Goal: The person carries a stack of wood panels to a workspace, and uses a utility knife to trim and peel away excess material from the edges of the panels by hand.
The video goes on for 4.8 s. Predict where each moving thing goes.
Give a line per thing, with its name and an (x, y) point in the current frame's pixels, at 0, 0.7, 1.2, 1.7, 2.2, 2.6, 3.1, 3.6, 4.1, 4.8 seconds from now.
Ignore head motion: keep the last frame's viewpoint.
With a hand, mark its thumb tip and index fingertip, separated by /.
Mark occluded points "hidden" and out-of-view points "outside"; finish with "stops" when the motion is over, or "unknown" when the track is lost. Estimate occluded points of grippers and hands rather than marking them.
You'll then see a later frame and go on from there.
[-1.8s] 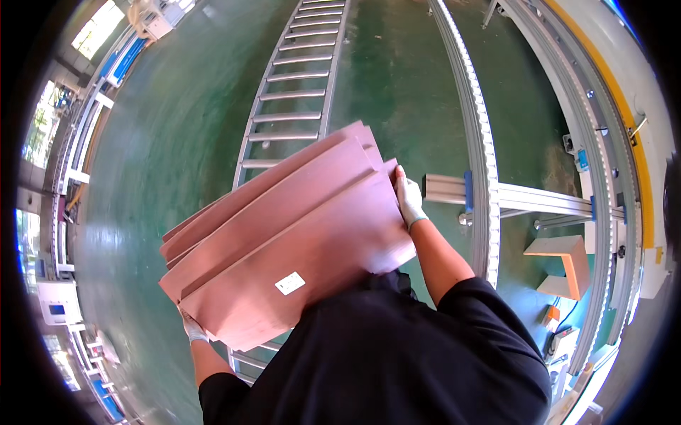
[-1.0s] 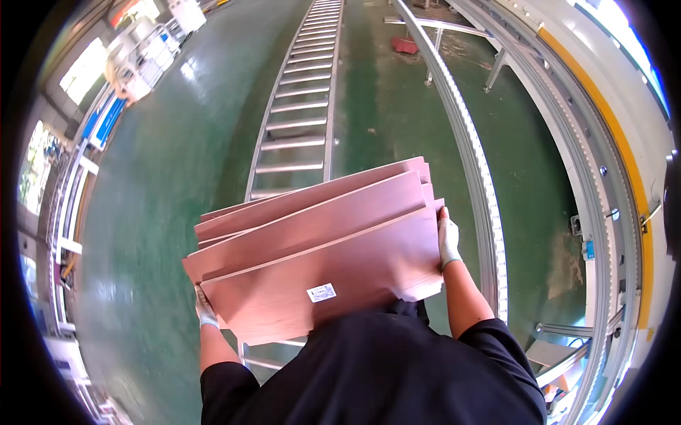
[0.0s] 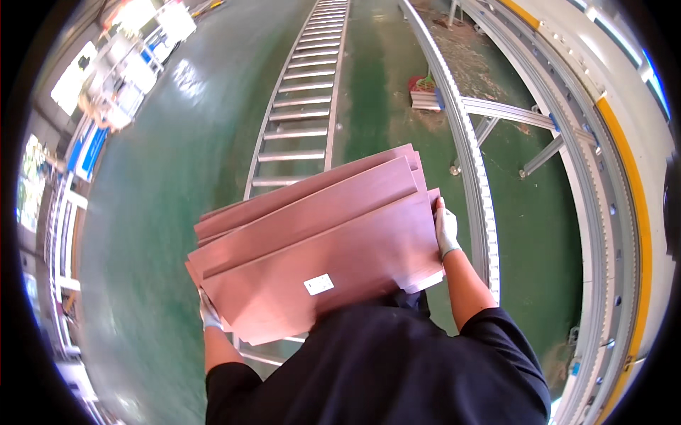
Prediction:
stack of reddish-brown wood panels: (317, 246) (327, 87) (342, 37) (353, 13) outside outside outside outside outside outside
left hand: (201, 287)/(211, 283) (227, 139)/(231, 147) (259, 60)/(261, 67) (289, 27)/(291, 33) (303, 2)/(304, 7) outside/(309, 2) outside outside outside outside
right hand: (442, 197)/(434, 216) (396, 53)/(394, 66) (402, 22)/(399, 31) (399, 4)/(397, 9) outside outside outside outside outside outside

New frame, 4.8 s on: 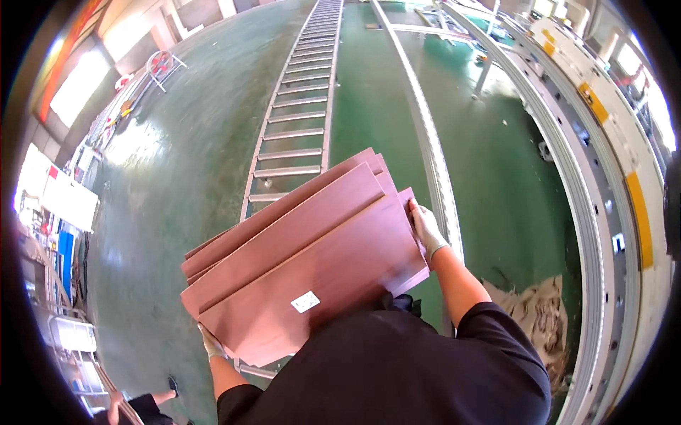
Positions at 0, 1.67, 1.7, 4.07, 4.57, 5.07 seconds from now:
stack of reddish-brown wood panels: (305, 261) (318, 40) (318, 40) outside outside outside
left hand: (197, 323)/(209, 317) (253, 77)/(253, 89) (254, 76)/(254, 88) outside/(314, 0) outside outside
right hand: (413, 201)/(407, 216) (352, 15)/(354, 24) (351, 14)/(354, 23) outside outside (431, 7)/(433, 11)

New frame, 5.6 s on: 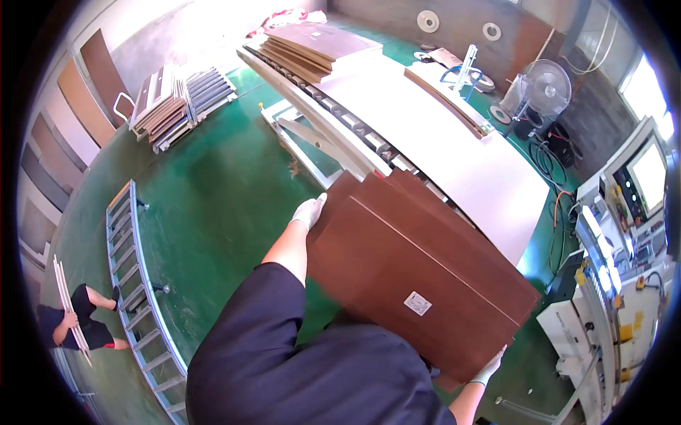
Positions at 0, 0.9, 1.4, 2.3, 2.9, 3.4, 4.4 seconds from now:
stack of reddish-brown wood panels: (419, 276) (465, 238) (473, 211) (466, 210) (478, 196) (478, 204) (493, 197)
left hand: (323, 196)/(318, 206) (392, 168)/(381, 172) (395, 166)/(378, 163) (426, 183)/(398, 192) (433, 160)/(410, 170) (442, 216)/(435, 216) (467, 209)/(452, 207)
right hand: (505, 347)/(498, 339) (532, 297)/(521, 296) (526, 258)/(517, 260) (529, 268)/(522, 268) (531, 258)/(525, 259) (534, 252)/(530, 258) (535, 249)/(527, 251)

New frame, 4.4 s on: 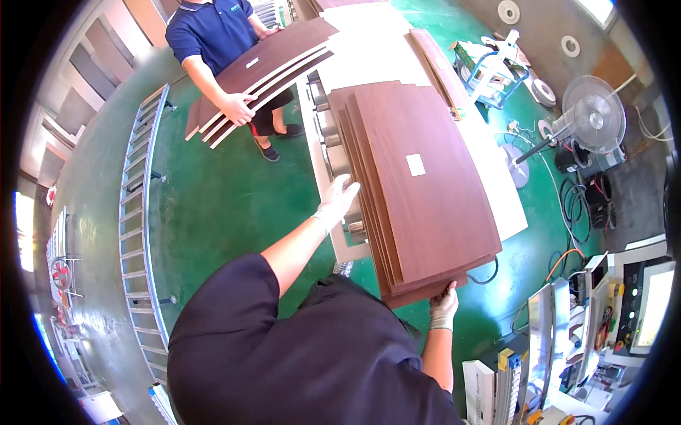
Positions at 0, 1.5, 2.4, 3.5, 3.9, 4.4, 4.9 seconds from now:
stack of reddish-brown wood panels: (415, 189) (423, 211) (421, 211) (420, 207) (422, 209) (423, 204) (422, 187)
left hand: (357, 184)/(349, 177) (384, 197)/(356, 196) (384, 196)/(354, 196) (378, 168)/(347, 163) (373, 171)/(352, 163) (381, 166)/(346, 161) (376, 143)/(344, 143)
right hand: (456, 281)/(447, 278) (460, 314)/(453, 300) (461, 312)/(451, 300) (452, 319)/(446, 309) (451, 321)/(445, 310) (461, 310)/(452, 304) (463, 285)/(457, 284)

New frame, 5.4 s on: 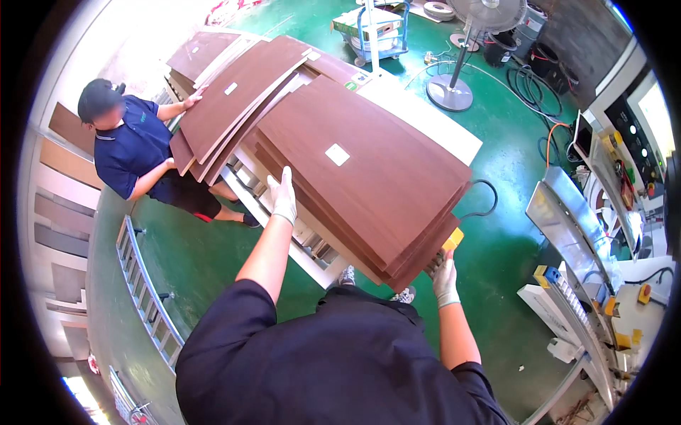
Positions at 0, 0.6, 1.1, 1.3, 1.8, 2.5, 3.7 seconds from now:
stack of reddish-brown wood panels: (353, 172) (387, 166) stops
left hand: (287, 165)/(268, 175) (468, 281)/(468, 269) (420, 263)/(420, 262) (423, 260)/(419, 261) (435, 292)/(430, 297) (467, 274)/(464, 274) (458, 270)/(452, 272)
right hand: (451, 248)/(438, 246) (491, 309)/(484, 308) (526, 318)/(522, 313) (555, 304)/(553, 297) (570, 270)/(570, 267) (564, 241)/(561, 246) (567, 235)/(565, 242)

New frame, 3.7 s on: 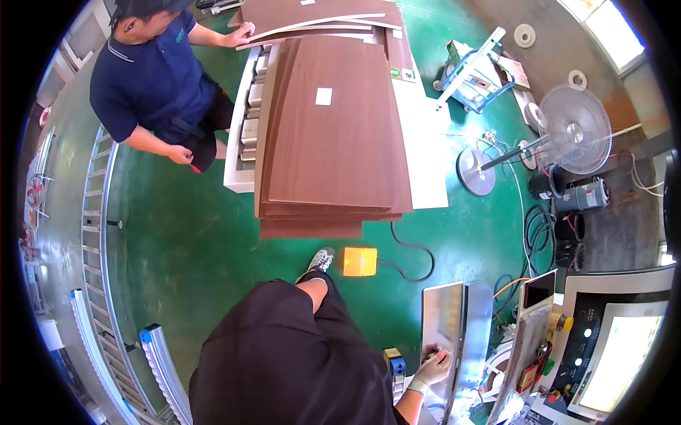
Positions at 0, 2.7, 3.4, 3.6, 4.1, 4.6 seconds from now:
left hand: (335, 285)/(330, 283) (499, 410)/(550, 388) (322, 276)/(323, 276) (330, 278)/(329, 272) (394, 287)/(403, 269) unknown
right hand: (445, 350)/(437, 353) (440, 332)/(440, 330) (446, 339)/(444, 336) (445, 334)/(444, 332) (446, 337)/(444, 335) (440, 334)/(441, 331)

